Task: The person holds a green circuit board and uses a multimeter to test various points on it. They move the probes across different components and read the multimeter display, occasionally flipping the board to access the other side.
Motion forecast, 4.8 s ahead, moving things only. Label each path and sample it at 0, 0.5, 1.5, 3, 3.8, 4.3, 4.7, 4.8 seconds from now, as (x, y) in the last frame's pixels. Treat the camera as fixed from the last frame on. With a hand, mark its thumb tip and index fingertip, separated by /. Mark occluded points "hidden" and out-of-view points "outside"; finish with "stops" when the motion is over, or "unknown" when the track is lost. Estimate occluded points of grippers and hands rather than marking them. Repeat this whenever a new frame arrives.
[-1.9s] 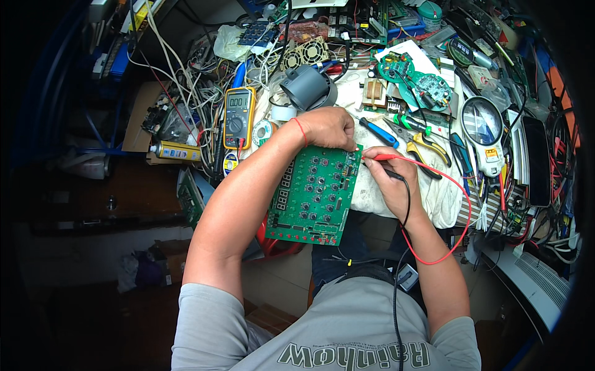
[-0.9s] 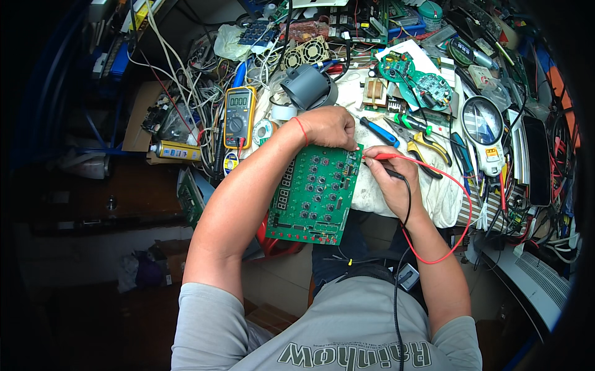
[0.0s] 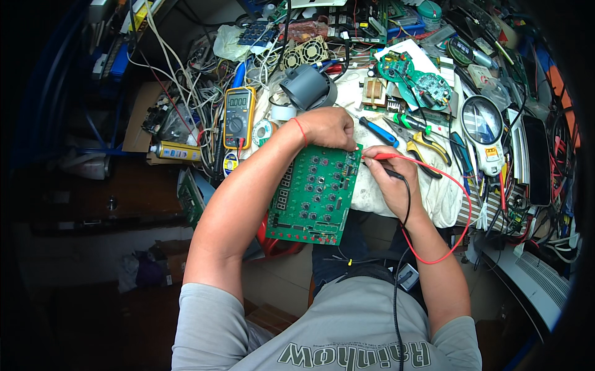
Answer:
green circuit board with digit displays and buttons: (313, 191) (313, 190) (313, 190) (313, 192) (325, 182) (326, 186) stops
red multimeter probe: (384, 156) (384, 155) hidden (389, 155) (402, 160) (366, 170) (376, 179) (381, 174)
black multimeter probe: (394, 173) (394, 173) hidden (399, 172) (409, 187) (375, 184) (385, 198) (388, 194)
left hand: (351, 149)/(341, 145) (353, 150)/(341, 146) (356, 143)/(342, 142) (335, 144)/(337, 137) (351, 132)/(356, 126) (354, 130)/(357, 125) stops

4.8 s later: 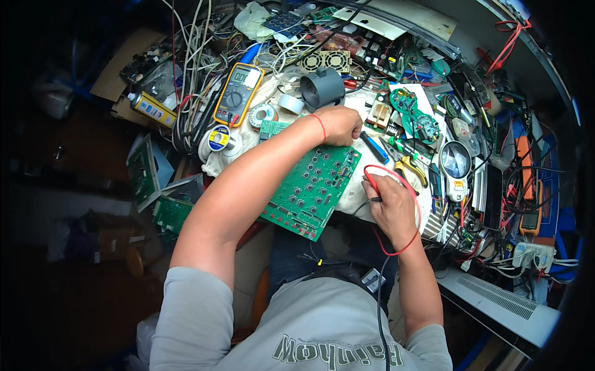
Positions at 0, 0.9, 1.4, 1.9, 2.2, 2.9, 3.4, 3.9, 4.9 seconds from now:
green circuit board with digit displays and buttons: (309, 185) (318, 177) (341, 172) (344, 172) (342, 169) (322, 169) (307, 170) (338, 179) (368, 187)
red multimeter probe: (372, 182) (365, 172) (369, 169) (370, 168) (368, 167) (367, 171) (370, 180) (407, 168) (408, 165)
black multimeter probe: (375, 199) (371, 187) (380, 185) (381, 186) (379, 186) (377, 192) (374, 196) (412, 176) (390, 191)
left hand: (348, 138)/(351, 135) (217, 195)/(220, 191) (256, 220)/(257, 214) (258, 216)/(259, 209) (252, 206)/(253, 200) (241, 202)/(240, 192) (249, 199)/(251, 190) (290, 229)/(289, 218) (340, 254)/(335, 245)
right hand: (366, 186)/(367, 177) (365, 175)/(364, 159) (366, 170)/(365, 155) (369, 172)/(366, 156) (366, 173)/(365, 157) (366, 177)/(364, 158) (370, 186)/(366, 166) (412, 180)/(417, 162) (341, 238)/(346, 220)

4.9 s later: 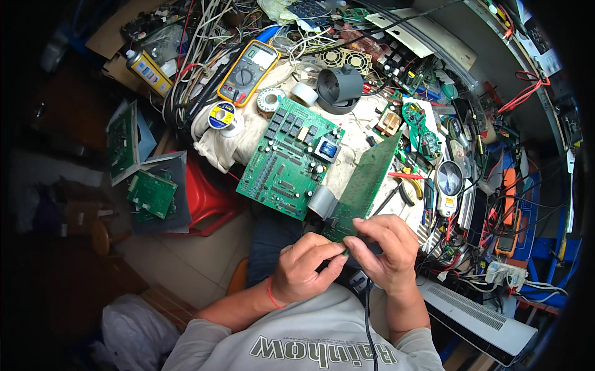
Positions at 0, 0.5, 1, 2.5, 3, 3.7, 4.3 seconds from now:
green circuit board with digit displays and buttons: (364, 190) (357, 204) (356, 204) (311, 165) (301, 168) (288, 160) (288, 160)
left hand: (343, 255)/(341, 246) (304, 171)/(312, 172) (314, 103)/(301, 80) (250, 182)/(255, 171) (238, 198)/(248, 188) (236, 229)/(251, 237) (258, 238)/(262, 245)
right hand: (347, 240)/(358, 223) (353, 232)/(364, 219) (353, 233)/(365, 223) (298, 198)/(302, 179) (361, 213)/(368, 202) (391, 242)/(394, 234) (390, 265)/(382, 259)

